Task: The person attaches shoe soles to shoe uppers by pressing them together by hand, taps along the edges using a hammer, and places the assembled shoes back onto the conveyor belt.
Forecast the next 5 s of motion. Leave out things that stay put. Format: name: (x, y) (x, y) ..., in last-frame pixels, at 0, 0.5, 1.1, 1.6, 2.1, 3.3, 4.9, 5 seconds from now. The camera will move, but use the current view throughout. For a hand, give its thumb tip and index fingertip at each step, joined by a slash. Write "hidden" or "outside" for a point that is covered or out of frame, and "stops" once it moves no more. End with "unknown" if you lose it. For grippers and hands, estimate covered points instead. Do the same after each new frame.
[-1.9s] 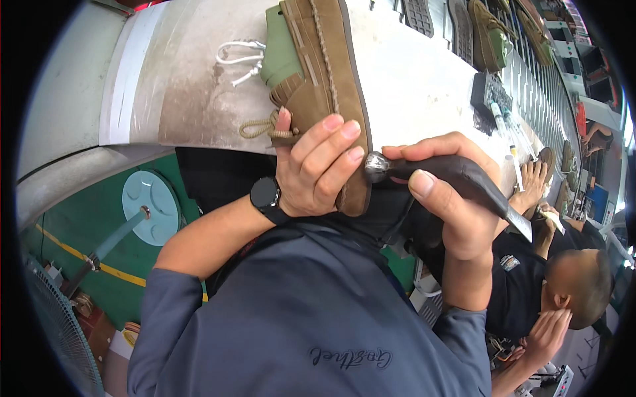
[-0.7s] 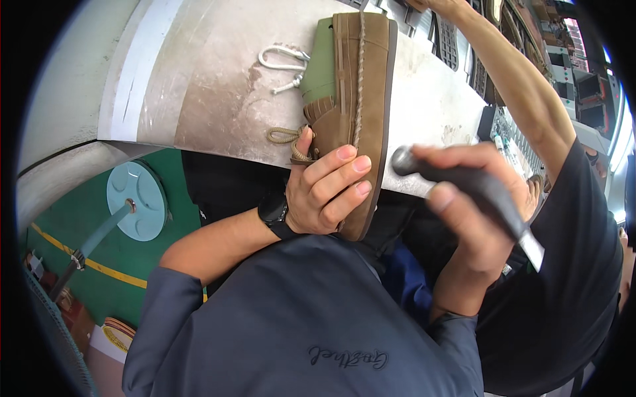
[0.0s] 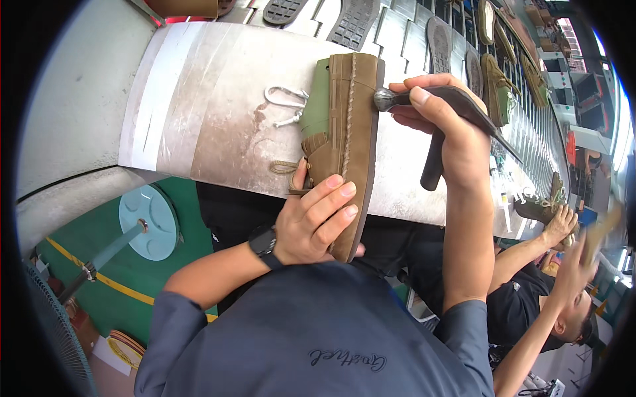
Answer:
cobbler's hammer: (452, 109) (465, 104) (447, 145) (435, 143) stops
brown moccasin shoe with sole: (343, 147) (353, 150) (356, 157) (362, 170) (451, 137) (499, 55) (436, 22) (436, 22)
brown moccasin shoe upper: hidden hidden hidden (512, 47) (512, 47) (512, 47) (340, 91) (330, 92)
dark rubber sole: hidden hidden hidden hidden (541, 148) (493, 110) (410, 96) (401, 103)
left hand: (362, 244)/(354, 208) (378, 113)/(355, 42) (378, 70)/(362, 46) (363, 87)/(335, 42) (305, 119)/(289, 83) (464, 82)/(464, 31) (359, 107)/(391, 70) (343, 102)/(370, 71)
right hand: (415, 89)/(408, 83) (439, 74)/(430, 66) (421, 130)/(418, 113) (421, 180)/(437, 135) (436, 149)/(432, 117) (500, 113)/(502, 117) (437, 80)/(403, 82) (404, 98)/(367, 104)

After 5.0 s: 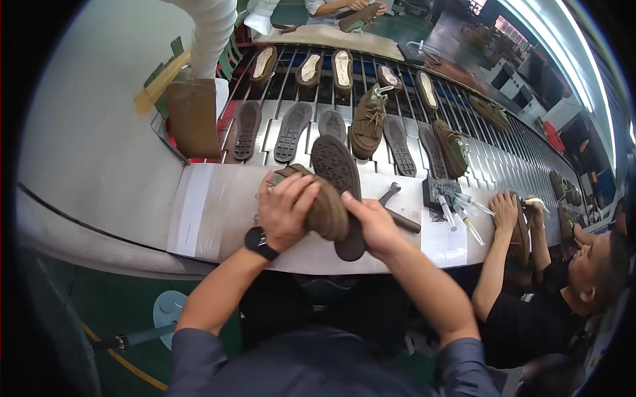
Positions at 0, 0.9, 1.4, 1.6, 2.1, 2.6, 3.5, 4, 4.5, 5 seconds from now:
brown moccasin shoe upper: (316, 202) (318, 207) (325, 206) (326, 207) (326, 208) (325, 208) (329, 206) (329, 213) (310, 220) (296, 235)
dark rubber sole: (341, 194) (343, 244) (324, 229) (322, 228) (320, 226) (316, 224) (334, 192) (330, 189) (299, 224) (269, 242)
left hand: (314, 205)/(315, 182) (310, 187)/(318, 154) (305, 208)/(329, 169) (312, 215)/(327, 171) (310, 216)/(324, 172) (306, 215)/(321, 172) (298, 120)/(325, 131) (299, 131)/(318, 125) (257, 182)/(286, 167) (226, 220)/(248, 194)
right hand: (347, 190)/(330, 202) (339, 252)/(325, 235) (323, 238)/(310, 234) (322, 238)/(308, 232) (317, 235)/(304, 228) (312, 233)/(300, 225) (341, 173)/(320, 180) (330, 174)/(315, 177) (302, 218)/(292, 218) (271, 242)/(282, 250)

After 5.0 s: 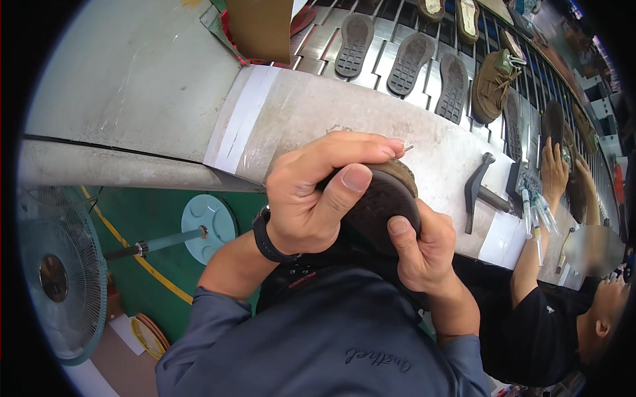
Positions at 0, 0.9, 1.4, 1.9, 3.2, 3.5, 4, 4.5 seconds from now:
brown moccasin shoe upper: (383, 179) (359, 178) (374, 166) (381, 175) (402, 136) (398, 134) (363, 121) (356, 117)
dark rubber sole: (380, 208) (339, 207) (355, 201) (392, 212) (421, 162) (417, 158) (391, 116) (384, 110)
left hand: (359, 194)/(385, 145) (340, 176)/(334, 158) (309, 191)/(300, 176) (422, 171)/(429, 127) (428, 207)/(431, 97) (426, 204)/(426, 97) (358, 20)/(379, 46) (351, 17)/(368, 42)
right hand: (388, 213)/(391, 220) (357, 213)/(364, 214) (352, 204)/(371, 201) (439, 233)/(445, 218) (391, 184)/(427, 153) (386, 181)/(420, 150) (378, 124)/(377, 72) (372, 110)/(359, 63)

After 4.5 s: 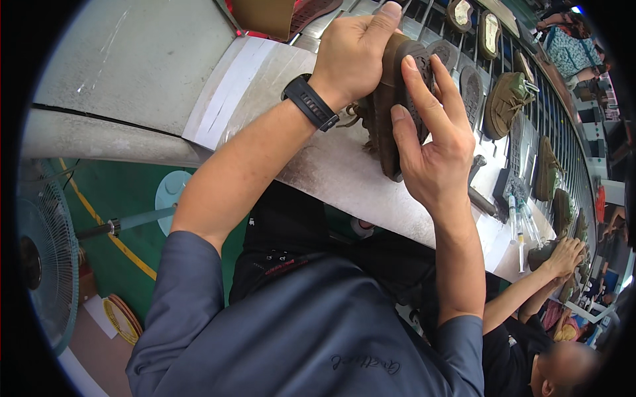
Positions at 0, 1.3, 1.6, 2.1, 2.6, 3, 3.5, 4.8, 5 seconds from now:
brown moccasin shoe upper: (384, 109) (376, 138) (375, 138) (372, 135) (367, 98) (340, 120) (299, 132) (339, 133) (344, 130)
dark rubber sole: (412, 107) (399, 139) (397, 139) (393, 134) (378, 121) (350, 147) (319, 163) (358, 150) (365, 146)
left hand: (396, 14)/(402, 40) (398, 69)/(387, 64) (396, 66)/(383, 64) (393, 65)/(380, 61) (373, 118)/(389, 62) (349, 149)/(355, 91) (277, 174)/(284, 124) (326, 179)/(314, 132) (333, 171)/(329, 101)
right hand: (402, 105)/(405, 60) (398, 113)/(408, 103) (393, 112)/(403, 104) (389, 117)/(401, 118) (379, 127)/(407, 103) (363, 142)/(380, 131) (310, 167)/(330, 149) (403, 108)/(413, 86) (405, 78)/(397, 71)

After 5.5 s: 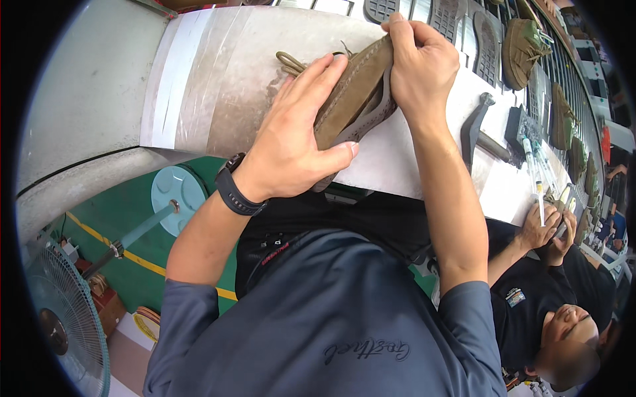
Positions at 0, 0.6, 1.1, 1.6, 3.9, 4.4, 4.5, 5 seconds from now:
brown moccasin shoe upper: (353, 91) (350, 95) (355, 91) (354, 87) (350, 85) (326, 100) (319, 86) (378, 135)
dark rubber sole: (376, 111) (374, 114) (371, 109) (376, 88) (356, 131) (340, 130) (329, 111) (408, 133)
left hand: (349, 143)/(342, 58) (348, 137)/(337, 56) (351, 135)/(335, 53) (348, 137)/(327, 54) (358, 142)/(332, 54) (301, 115)/(304, 62) (255, 112)/(271, 66) (402, 33)/(381, 46)
right hand: (395, 12)/(385, 24) (379, 34)/(381, 23) (395, 25)/(390, 18) (365, 98)/(394, 110) (409, 46)/(374, 32) (351, 50)/(382, 53) (359, 48)/(383, 64) (421, 68)/(406, 76)

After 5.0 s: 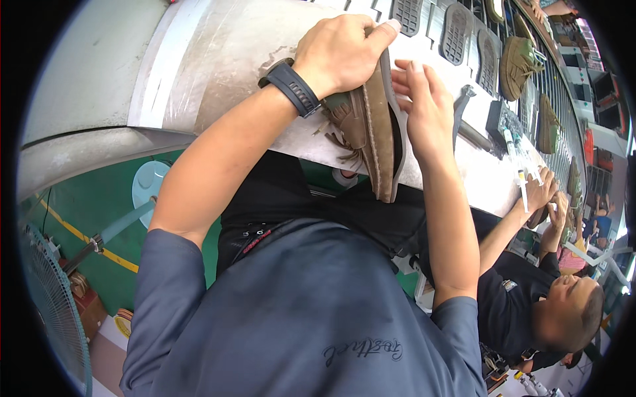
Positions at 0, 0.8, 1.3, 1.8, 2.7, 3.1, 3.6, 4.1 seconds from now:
dark rubber sole: (396, 119) (407, 138) (403, 125) (397, 112) (400, 109) (393, 115) (397, 115) (390, 121)
left hand: (393, 25)/(372, 37) (393, 34)/(390, 41) (377, 35)/(368, 37) (375, 39)/(369, 40) (378, 34)/(372, 36) (381, 30)/(366, 50) (376, 19)/(365, 34) (369, 18)/(361, 37)
right hand: (410, 57)/(394, 66) (378, 23)/(376, 31) (407, 34)/(390, 42) (386, 109)/(412, 41) (410, 102)/(456, 20) (376, 54)/(388, 19) (402, 31)/(377, 26) (403, 29)/(376, 29)

